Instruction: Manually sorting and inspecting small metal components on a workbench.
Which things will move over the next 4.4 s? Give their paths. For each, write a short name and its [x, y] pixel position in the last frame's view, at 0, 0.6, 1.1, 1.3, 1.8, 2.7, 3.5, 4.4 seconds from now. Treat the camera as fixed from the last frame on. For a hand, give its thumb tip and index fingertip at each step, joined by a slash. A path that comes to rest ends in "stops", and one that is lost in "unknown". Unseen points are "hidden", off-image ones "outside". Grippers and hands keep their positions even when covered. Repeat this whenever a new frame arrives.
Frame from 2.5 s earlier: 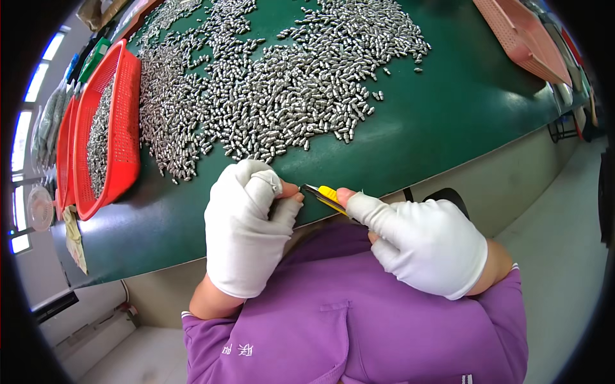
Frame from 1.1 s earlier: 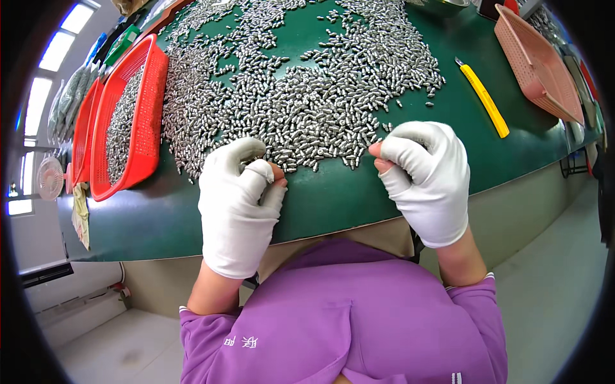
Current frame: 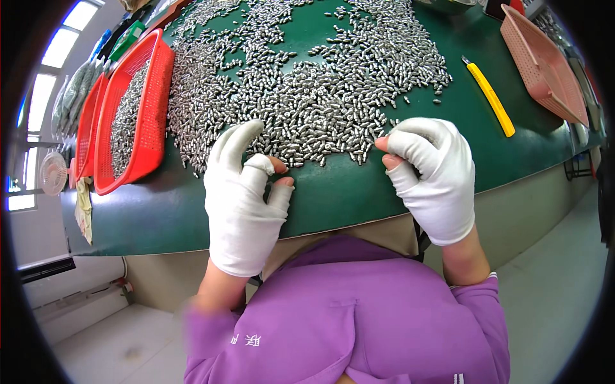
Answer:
yellow utility knife: [490, 98] [490, 98] [497, 98] [408, 206] [336, 220] [318, 213] [459, 78] [497, 107]
small silver metal component: hidden [297, 182] [296, 197] [295, 202] [294, 202] [295, 203] hidden hidden
left hand: [277, 182]/[272, 172] [280, 192]/[275, 179] [282, 200]/[278, 194] [280, 204]/[278, 200] [280, 205]/[276, 200] [280, 209]/[274, 209] [119, 159]/[112, 152] [285, 191]/[283, 184]
right hand: [390, 156]/[389, 146] [483, 103]/[496, 75] [501, 117]/[507, 98] [424, 230]/[423, 189] [381, 250]/[348, 213] [364, 257]/[331, 217] [472, 96]/[475, 70] [485, 137]/[489, 102]

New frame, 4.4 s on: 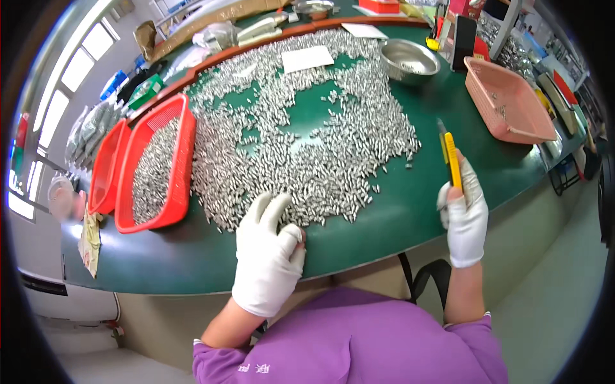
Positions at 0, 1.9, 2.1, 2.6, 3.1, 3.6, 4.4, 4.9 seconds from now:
yellow utility knife: [452, 159] [458, 128] [451, 139] [447, 153] [447, 153] [447, 153] [447, 153] [457, 147]
small silver metal component: hidden hidden hidden [347, 214] hidden hidden [318, 243] [311, 258]
left hand: [294, 244]/[294, 237] [279, 242]/[275, 235] [278, 240]/[277, 233] [302, 239]/[305, 240] [319, 243]/[324, 228] [317, 239]/[322, 241] [319, 247]/[315, 240] [305, 264]/[304, 257]
right hand: [448, 184]/[452, 154] [470, 169]/[465, 133] [463, 165]/[458, 140] [364, 218]/[362, 215] [340, 233]/[339, 226] [335, 248]/[332, 242] [386, 204]/[385, 190] [467, 166]/[472, 156]

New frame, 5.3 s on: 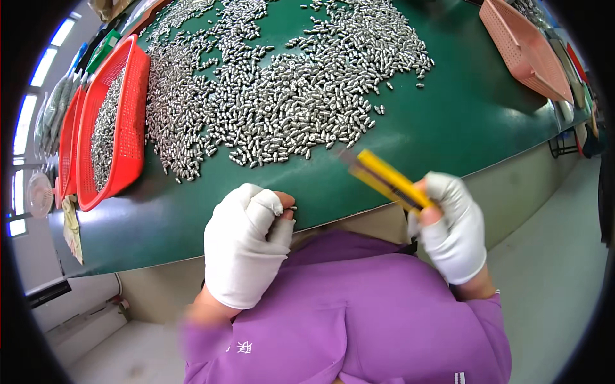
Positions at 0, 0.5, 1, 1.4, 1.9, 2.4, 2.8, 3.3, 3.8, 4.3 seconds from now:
yellow utility knife: [389, 180] [333, 219] [332, 218] [331, 217] [405, 135] [449, 82] stops
left hand: [285, 214]/[284, 206] [283, 215]/[277, 212] [278, 214]/[274, 214] [281, 215]/[275, 214] [274, 209]/[269, 207] [270, 196]/[270, 177] [299, 200]/[299, 179] [304, 203]/[299, 198] [300, 197]/[295, 196] [281, 205]/[271, 205]
right hand: [420, 204]/[418, 182] [377, 243]/[355, 217] [379, 244]/[353, 219] [378, 249]/[351, 220] [427, 179]/[416, 141] [385, 150]/[388, 147] [349, 164]/[351, 160] [312, 203]/[319, 195] [326, 203]/[327, 199] [450, 101]/[465, 80]

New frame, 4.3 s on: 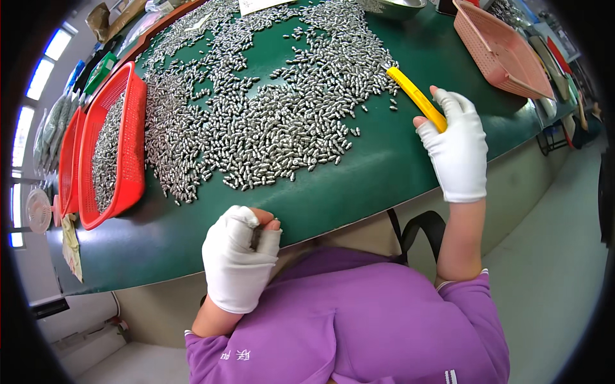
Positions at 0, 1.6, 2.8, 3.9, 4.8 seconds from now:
yellow utility knife: [417, 98] [309, 230] [420, 85] [411, 91] [411, 91]
small silver metal component: hidden [278, 220] [254, 219] hidden hidden
small silver metal component: hidden hidden hidden [305, 206] [282, 195]
left hand: [271, 223]/[262, 223] [272, 230]/[267, 228] [253, 218]/[244, 215] [305, 203]/[310, 195] [280, 196]/[285, 190]
right hand: [423, 115]/[437, 93] [358, 253]/[324, 228] [443, 132]/[430, 92] [308, 205]/[314, 198] [347, 152]/[348, 142]

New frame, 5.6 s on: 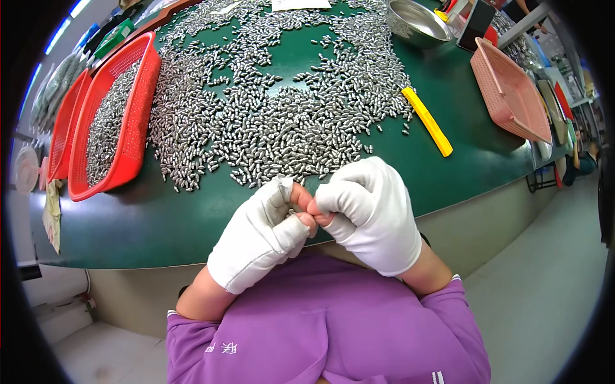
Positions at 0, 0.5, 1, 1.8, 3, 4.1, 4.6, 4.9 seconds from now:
left hand: [312, 216]/[310, 205] [294, 197]/[300, 204] [293, 206]/[295, 191] [304, 205]/[307, 208] [289, 200]/[295, 193] stops
right hand: [315, 218]/[322, 207] [328, 202]/[329, 192] [342, 179]/[343, 170] [313, 214]/[320, 203] [332, 188]/[330, 185] [432, 141]/[441, 90] [322, 186]/[328, 174] [323, 185]/[325, 175]

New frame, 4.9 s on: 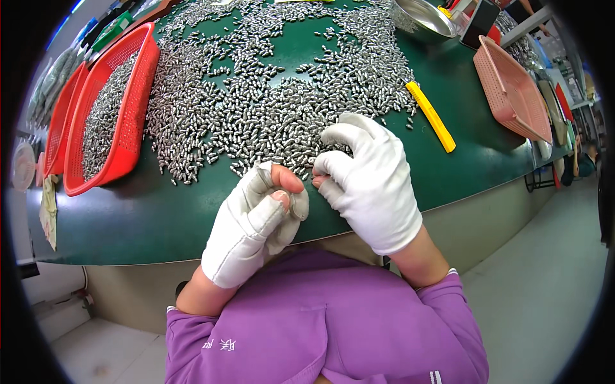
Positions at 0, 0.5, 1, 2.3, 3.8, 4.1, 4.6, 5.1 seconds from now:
left hand: [289, 192]/[294, 186] [306, 199]/[305, 199] [307, 199]/[306, 199] [280, 188]/[282, 180] [293, 194]/[303, 186] [301, 203]/[306, 199] [299, 199]/[303, 201] [297, 197]/[300, 197]
right hand: [326, 179]/[329, 168] [308, 200]/[324, 190] [307, 209]/[315, 196] [319, 180]/[319, 172] [338, 171]/[339, 163] [317, 211]/[332, 197] [310, 214]/[318, 203] [331, 179]/[335, 173]

